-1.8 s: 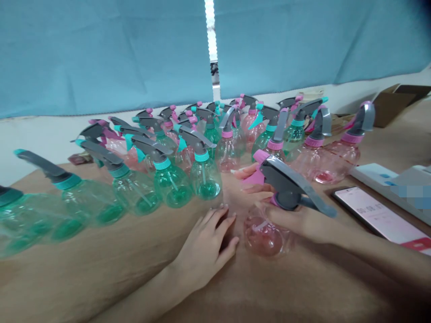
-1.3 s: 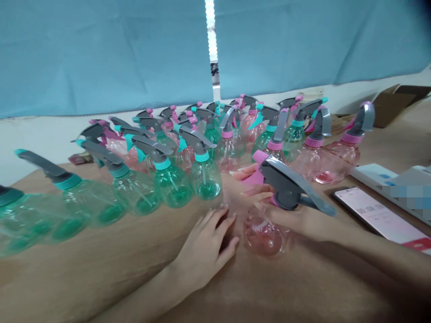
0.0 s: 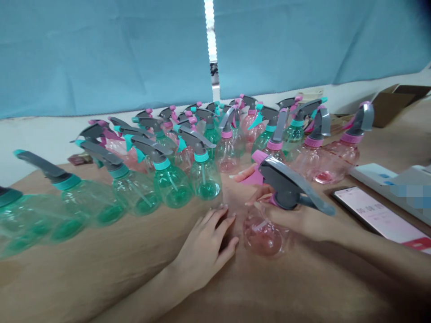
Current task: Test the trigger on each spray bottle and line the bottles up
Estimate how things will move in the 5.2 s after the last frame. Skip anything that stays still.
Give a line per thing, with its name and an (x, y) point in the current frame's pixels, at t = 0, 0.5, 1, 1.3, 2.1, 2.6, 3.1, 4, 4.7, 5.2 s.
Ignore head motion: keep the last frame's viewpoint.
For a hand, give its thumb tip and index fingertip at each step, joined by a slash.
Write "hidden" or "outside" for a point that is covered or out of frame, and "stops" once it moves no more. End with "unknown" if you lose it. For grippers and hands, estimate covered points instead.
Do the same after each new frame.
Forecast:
pink spray bottle with grey head: (275, 206) (275, 207) (276, 207) (275, 208) (268, 202) (242, 172) (237, 164) (239, 159) stops
pink spray bottle with grey head: (273, 149) (273, 149) (273, 149) (273, 149) (273, 149) (273, 149) (273, 149) (273, 149) (285, 160) (307, 217)
left hand: (233, 238)/(236, 217) (233, 239)/(235, 218) (233, 238)/(236, 217) (234, 238)/(235, 218) (235, 238)/(235, 219) (234, 238)/(234, 220) (233, 238)/(234, 219) (238, 231)/(241, 217) (254, 230)/(262, 220) (285, 254)/(265, 197)

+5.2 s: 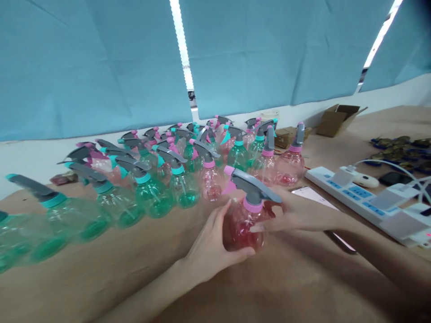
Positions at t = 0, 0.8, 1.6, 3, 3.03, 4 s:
pink spray bottle with grey head: (249, 213) (249, 213) (255, 209) (266, 203) (265, 202) hidden
left hand: (247, 248)/(231, 202) (214, 181)/(194, 168) (217, 176)/(199, 169) (227, 238)/(230, 222) (226, 238)/(230, 221) (223, 244)/(229, 225)
right hand: (255, 227)/(240, 201) (239, 212)/(237, 174) (245, 201)/(237, 192) (255, 196)/(245, 177) (255, 196)/(245, 176) unknown

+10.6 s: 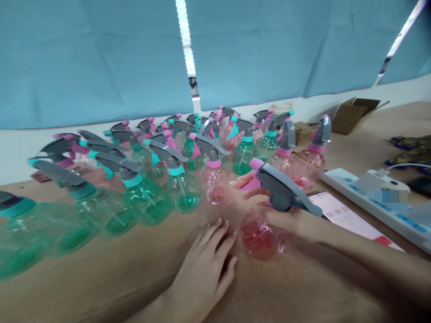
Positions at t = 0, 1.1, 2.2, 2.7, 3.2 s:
pink spray bottle with grey head: (273, 212) (266, 212) hidden hidden (258, 222)
left hand: (230, 258)/(237, 235) (232, 259)/(238, 235) (230, 261)/(237, 237) (230, 259)/(237, 236) (213, 256)/(220, 233)
right hand: (260, 210)/(251, 202) (254, 206)/(241, 192) unknown

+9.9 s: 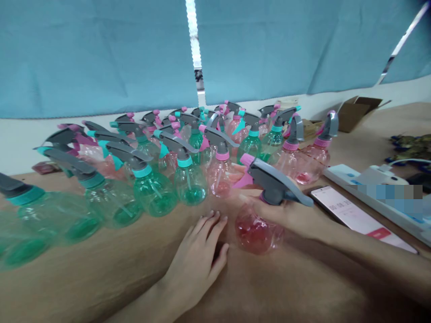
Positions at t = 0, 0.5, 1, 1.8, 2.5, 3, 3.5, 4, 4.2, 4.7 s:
pink spray bottle with grey head: (266, 205) (269, 211) (269, 176) (253, 157) (255, 154) stops
pink spray bottle with grey head: (289, 153) (289, 153) (289, 153) (289, 153) (289, 153) (298, 164) (282, 207) (266, 226) (265, 225) (264, 216)
left hand: (223, 244)/(229, 221) (223, 242)/(228, 220) (221, 239)/(226, 219) (232, 224)/(241, 214) (266, 226)/(277, 218) (277, 235)/(287, 225) unknown
right hand: (242, 199)/(237, 197) (258, 232)/(253, 198) (260, 187)/(267, 170) (251, 166)/(254, 155) (286, 153)/(292, 142) (290, 166)/(293, 157) (290, 225)/(261, 188) (247, 231)/(233, 190) (240, 223)/(232, 201) (243, 191)/(242, 200)

